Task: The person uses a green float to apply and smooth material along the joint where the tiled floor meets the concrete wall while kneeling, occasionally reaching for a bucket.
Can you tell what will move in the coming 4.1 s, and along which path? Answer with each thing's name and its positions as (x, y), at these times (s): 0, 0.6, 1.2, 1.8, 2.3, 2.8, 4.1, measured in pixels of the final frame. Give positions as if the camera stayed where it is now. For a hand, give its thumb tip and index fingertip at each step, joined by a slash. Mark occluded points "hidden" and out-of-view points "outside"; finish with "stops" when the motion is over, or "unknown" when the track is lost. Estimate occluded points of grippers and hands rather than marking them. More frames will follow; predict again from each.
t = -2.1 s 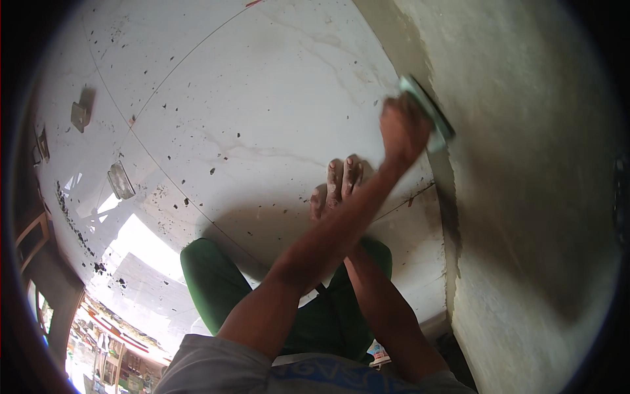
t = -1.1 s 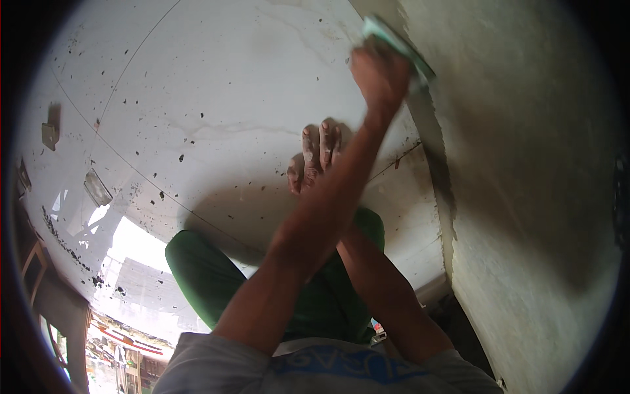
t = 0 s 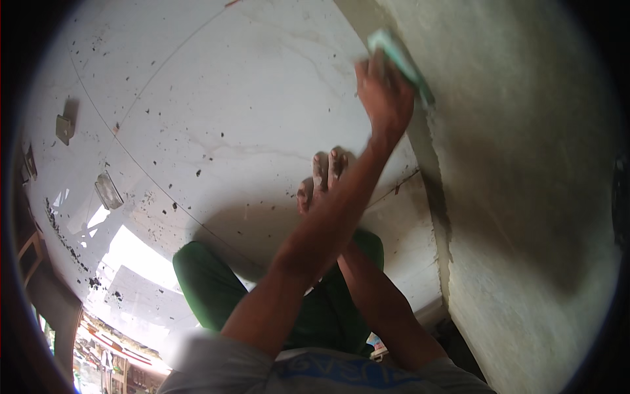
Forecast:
green float: (402, 64) (370, 133) (99, 62) (115, 5) stops
left hand: (389, 72)/(383, 60) (353, 120)/(355, 108) (103, 61)/(113, 54) (76, 100)/(66, 98) (67, 116)/(57, 127) (66, 115)/(58, 130) (83, 73)/(78, 67)
right hand: (302, 184)/(315, 154) (316, 185)/(332, 161) (189, 50)/(190, 18) (186, 53)/(194, 17) (171, 55)/(192, 20) (177, 54)/(199, 21) outside

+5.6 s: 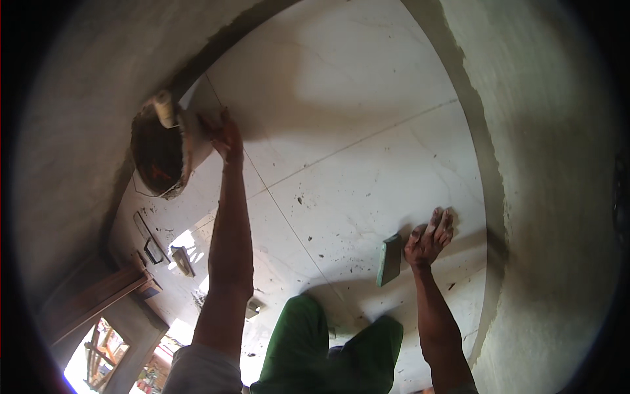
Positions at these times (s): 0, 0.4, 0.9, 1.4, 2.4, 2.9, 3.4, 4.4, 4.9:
green float: (390, 260) (390, 260) (390, 260) (390, 260) (356, 222) (394, 164) (426, 28) (460, 88) (454, 97)
mortar bucket with a tool in it: (169, 150) (161, 162) stops
left hand: (225, 111)/(206, 109) (236, 134)/(212, 130) (243, 142)/(217, 145) (216, 158)/(194, 154) (309, 196)/(315, 189) (387, 162)/(391, 155) (434, 48)/(427, 41) (459, 105)/(450, 85) (456, 107)/(446, 95)
right hand: (421, 228)/(439, 210) (420, 226)/(437, 208) (423, 230)/(443, 215) (416, 227)/(435, 212) (335, 241)/(372, 228) (416, 258)/(429, 269) stops

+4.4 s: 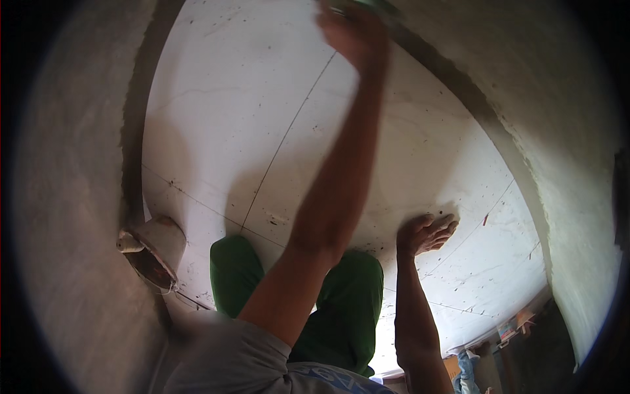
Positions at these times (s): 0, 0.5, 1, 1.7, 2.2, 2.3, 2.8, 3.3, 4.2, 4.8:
green float: (359, 5) (362, 19) (455, 105) (288, 168) (170, 78) (160, 61) (146, 30) (171, 16) (162, 11) (156, 8)
left hand: (372, 23)/(347, 10) (371, 28)/(355, 22) (441, 107)/(430, 84) (284, 179)/(274, 170) (207, 147)/(184, 138) (215, 149)/(191, 140) (214, 153)/(188, 150) (217, 152)/(190, 147) (210, 155)/(184, 147) (216, 154)/(189, 150)
right hand: (432, 213)/(454, 215) (430, 213)/(451, 214) (428, 211)/(451, 214) (309, 174)/(317, 162) (187, 67)/(189, 58) (175, 49)/(178, 39) (160, 20)/(167, 13) (175, 21)/(182, 19) (139, 127)/(146, 102) (160, 27)/(173, 5)

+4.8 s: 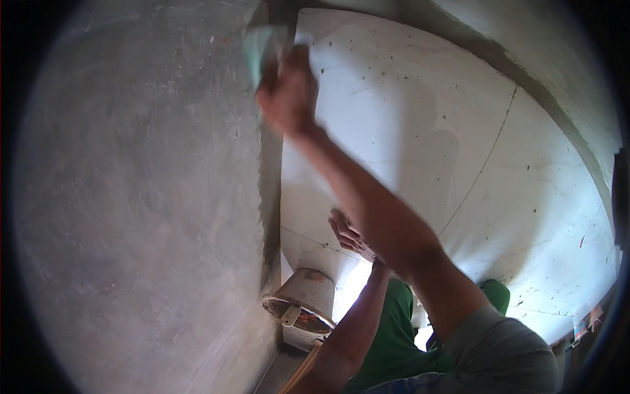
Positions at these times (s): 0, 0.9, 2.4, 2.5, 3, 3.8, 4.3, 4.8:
green float: (263, 54) (277, 52) (285, 162) (270, 236) (264, 236) (291, 136) (270, 190) (269, 194)
left hand: (376, 212)/(343, 210) (379, 211)/(344, 210) (351, 251)/(326, 249) (346, 253)/(323, 255) (351, 258)/(325, 257) (351, 255)/(326, 250) (348, 256)/(325, 253) (349, 258)/(328, 255)
right hand: (277, 78)/(283, 47) (286, 50)/(291, 33) (284, 158)/(287, 141) (277, 220)/(277, 201) (273, 225)/(271, 210) (283, 143)/(287, 137) (278, 187)/(282, 167) (281, 231)/(281, 211)

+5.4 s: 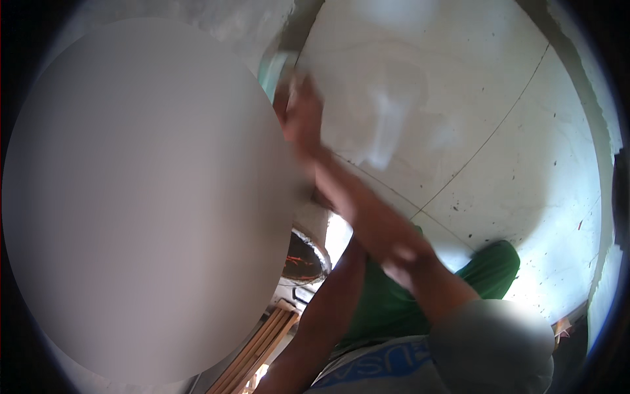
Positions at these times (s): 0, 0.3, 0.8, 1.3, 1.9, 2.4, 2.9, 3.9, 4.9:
green float: (274, 79) (280, 71) (292, 56) (274, 57) outside outside outside (293, 158) (481, 179)
left hand: (363, 184)/(333, 178) (358, 183)/(328, 177) (361, 179)/(330, 173) (348, 176)/(316, 173) (356, 175)/(323, 170) (355, 179)/(321, 173) (345, 176)/(312, 174) (346, 175)/(322, 167) (466, 177)/(478, 169)
right hand: (280, 101)/(283, 78) (280, 95)/(279, 71) (299, 56)/(299, 38) (287, 42)/(290, 27) outside outside outside (306, 147)/(298, 140) (466, 195)/(462, 182)

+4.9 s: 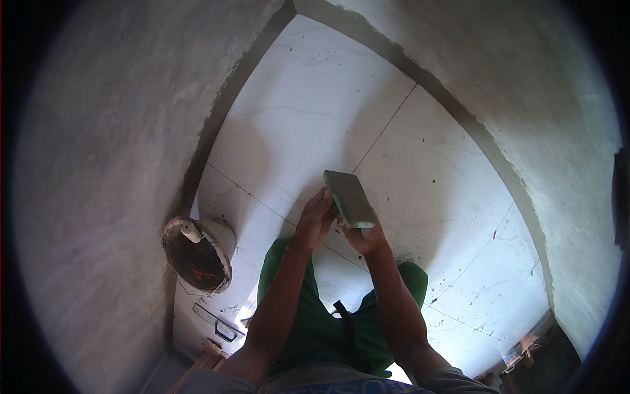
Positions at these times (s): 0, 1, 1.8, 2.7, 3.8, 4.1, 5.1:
green float: (349, 199) (379, 132) (326, 23) (347, 32) (382, 41) (389, 48) (385, 52)
left hand: (329, 195)/(343, 190) (370, 140)/(364, 129) (329, 28)/(325, 26) (348, 35)/(342, 36) (377, 45)/(364, 36) (387, 50)/(379, 45) (381, 56)/(373, 44)
right hand: (341, 215)/(338, 207) (419, 185)/(435, 175) (413, 170)/(431, 159) (413, 169)/(433, 159) (411, 165)/(433, 155) (408, 170)/(433, 158) (410, 172)/(431, 159)

